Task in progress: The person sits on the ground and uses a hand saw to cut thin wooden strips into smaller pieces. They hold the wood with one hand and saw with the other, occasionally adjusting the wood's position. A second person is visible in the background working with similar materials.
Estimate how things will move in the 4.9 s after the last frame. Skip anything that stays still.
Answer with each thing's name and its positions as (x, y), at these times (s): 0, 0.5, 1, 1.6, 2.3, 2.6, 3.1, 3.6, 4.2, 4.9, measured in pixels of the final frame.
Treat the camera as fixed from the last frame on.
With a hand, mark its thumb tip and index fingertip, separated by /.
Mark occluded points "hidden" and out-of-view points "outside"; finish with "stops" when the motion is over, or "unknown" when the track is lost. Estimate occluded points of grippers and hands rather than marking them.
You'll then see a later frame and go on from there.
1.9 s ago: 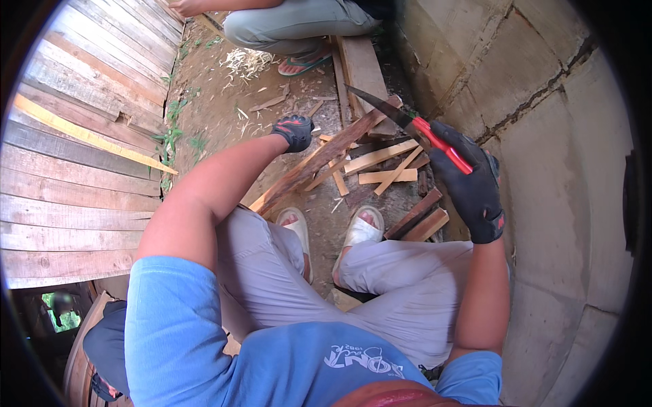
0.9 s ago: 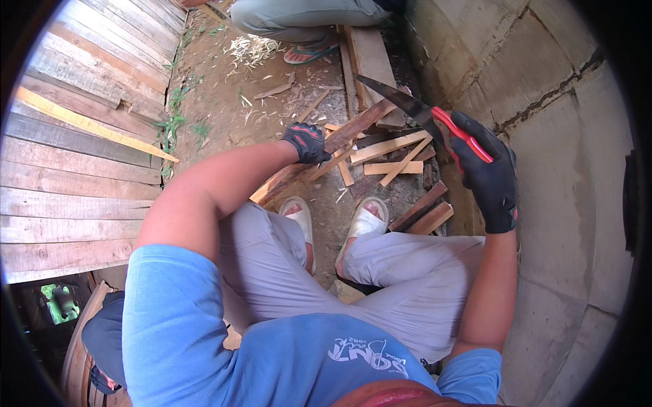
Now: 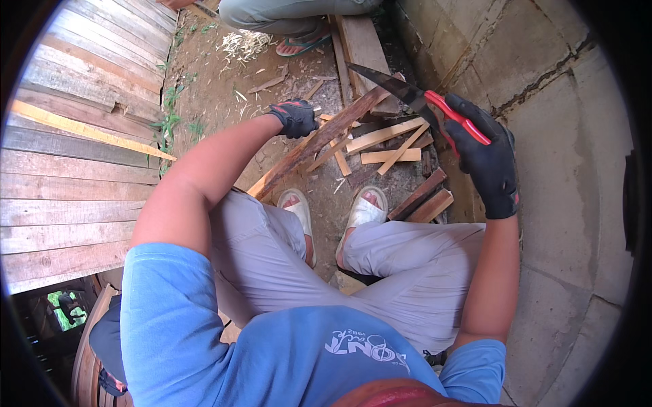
hand saw with red handle: (414, 98) (412, 97) (412, 97) (412, 97) (413, 95) (417, 97) (420, 98) (422, 97) (386, 77) (359, 65)
left hand: (313, 125)/(298, 132) (327, 125)/(318, 112) (352, 128)/(339, 118) (347, 120)/(339, 117) (297, 118)/(297, 114) (287, 125)/(287, 122) (300, 127)/(291, 122) (300, 124)/(296, 121) (299, 131)/(300, 127) (290, 133)/(293, 127)
right hand: (451, 125)/(451, 102) (452, 124)/(452, 101) (452, 124)/(450, 102) (451, 123)/(451, 101) (454, 122)/(453, 100) (457, 120)/(456, 100) (461, 118)/(459, 99) (463, 118)/(461, 99) (390, 113)/(385, 82) (363, 121)/(361, 92)

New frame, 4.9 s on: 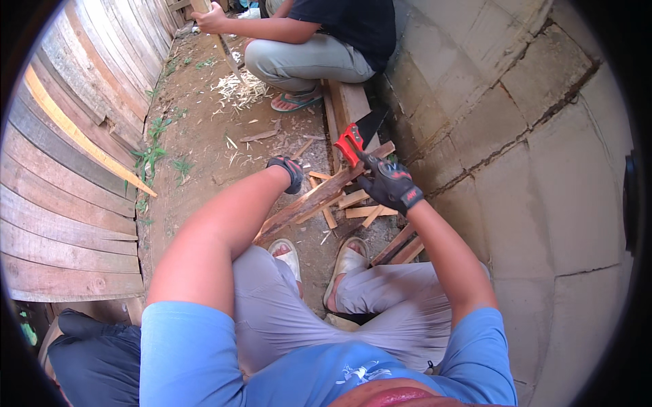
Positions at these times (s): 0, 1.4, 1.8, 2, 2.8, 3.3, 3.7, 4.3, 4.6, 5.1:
hand saw with red handle: (362, 132) (363, 133) (363, 133) (363, 133) (358, 132) (393, 118) (384, 214) (346, 216) (353, 227) (356, 228)
long wooden strip with dark side: (322, 191) (322, 191) (322, 191) (322, 191) (298, 214) (296, 207) stops
left hand: (291, 186)/(291, 180) (267, 179)/(259, 188) (306, 134)/(293, 134) (281, 155)/(269, 160) (307, 224)/(294, 200) (302, 213)/(294, 203) (301, 214)/(294, 202) (302, 215)/(297, 204) (300, 215)/(296, 203) (306, 212)/(302, 201)
right hand: (366, 181)/(366, 156) (472, 285)/(473, 264) (473, 279)/(472, 263) (477, 277)/(476, 264) (342, 157)/(352, 129) (392, 129)/(403, 119) (416, 258)/(425, 239) (362, 258)/(366, 236) (373, 275)/(379, 252) (377, 277)/(382, 255)

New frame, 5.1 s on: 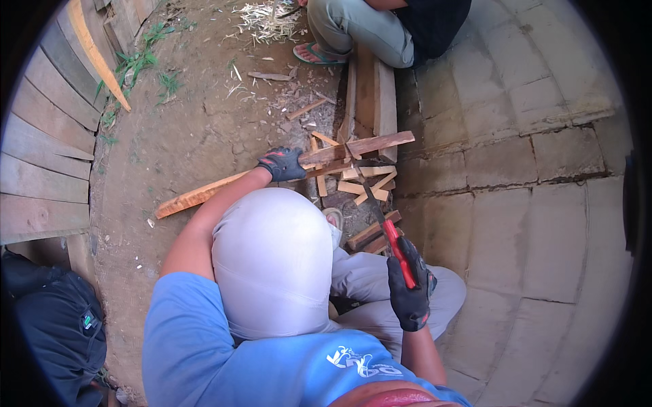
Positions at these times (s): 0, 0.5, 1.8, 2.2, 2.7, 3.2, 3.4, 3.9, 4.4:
hand saw with red handle: (376, 208) (378, 206) (385, 209) (373, 195) (359, 165) (346, 137) (344, 133) (357, 162) (382, 207)
right hand: (392, 262)/(400, 241) (396, 258)/(403, 240) (402, 252)/(406, 233) (391, 238)/(395, 220) (380, 196)/(383, 180) (360, 156)/(363, 144) (358, 150)/(361, 138) (375, 194)/(378, 179) (403, 249)/(406, 232)

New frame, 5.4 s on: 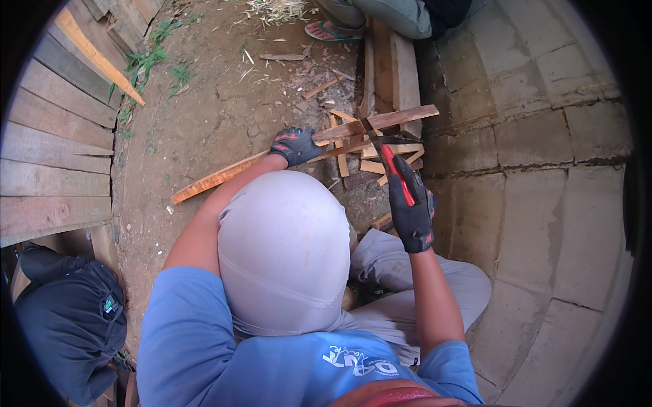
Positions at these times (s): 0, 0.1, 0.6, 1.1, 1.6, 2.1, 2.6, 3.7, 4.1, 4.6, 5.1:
hand saw with red handle: (379, 146) (372, 132) (372, 128) (401, 185) (389, 152) (365, 114) (376, 138) (397, 176) (375, 129) (363, 109) (406, 198)
right hand: (394, 177)/(397, 160) (390, 163)/(392, 148) (383, 156)/(387, 140) (422, 229)/(425, 211) (412, 181)/(416, 163) (376, 136)/(380, 122) (397, 172)/(402, 153) (420, 219)/(424, 199) (390, 161)/(394, 143) (375, 135)/(378, 119) (422, 249)/(427, 226)

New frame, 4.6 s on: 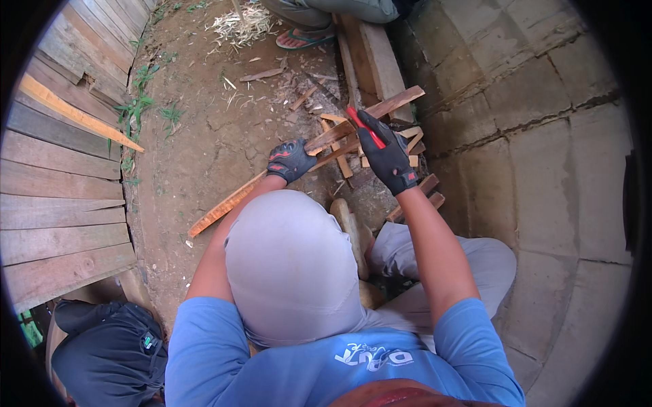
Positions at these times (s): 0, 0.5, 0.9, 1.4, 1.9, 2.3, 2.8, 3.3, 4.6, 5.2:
hand saw with red handle: (344, 109) (405, 187) (369, 146) (351, 118) (418, 197) (360, 131) (347, 115) (415, 195) (345, 111) (385, 165)
left hand: (317, 153)/(305, 147) (314, 154)/(306, 148) (313, 155)/(303, 149) (315, 156)/(305, 150) (314, 156)/(306, 148) (317, 159)/(308, 149) (315, 156)/(306, 148) (315, 153)/(305, 148) (328, 141)/(325, 138) (330, 141)/(322, 133)
right hand: (362, 132)/(362, 114) (432, 235)/(432, 211) (395, 180)/(394, 157) (373, 142)/(372, 124) (453, 247)/(452, 225) (384, 149)/(384, 133) (375, 130)/(374, 116) (448, 239)/(447, 216) (371, 127)/(369, 113) (413, 196)/(410, 179)

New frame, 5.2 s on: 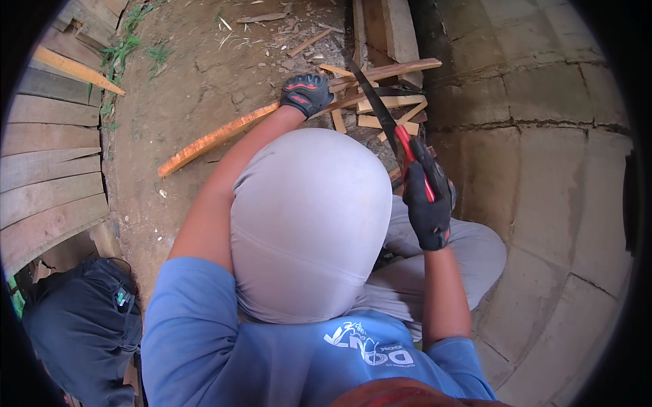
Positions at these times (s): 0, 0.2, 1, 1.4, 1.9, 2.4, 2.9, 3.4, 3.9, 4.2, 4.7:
hand saw with red handle: (389, 126) (409, 166) (398, 137) (393, 134) (400, 128) (375, 116) (358, 56) (345, 48) (379, 112) (402, 132) (345, 47)
long wooden strip with dark side: (300, 97) (299, 95) (293, 85) (292, 88) (294, 88) (295, 89) (291, 91) (290, 91) (291, 89) (294, 88) (289, 92)
right hand: (416, 167)/(415, 147) (433, 216)/(432, 194) (433, 188)/(433, 161) (427, 183)/(427, 157) (434, 173)/(435, 150) (408, 160)/(411, 133) (387, 74)/(389, 60) (366, 57)/(370, 47) (410, 157)/(411, 134) (430, 189)/(436, 160) (362, 58)/(370, 45)

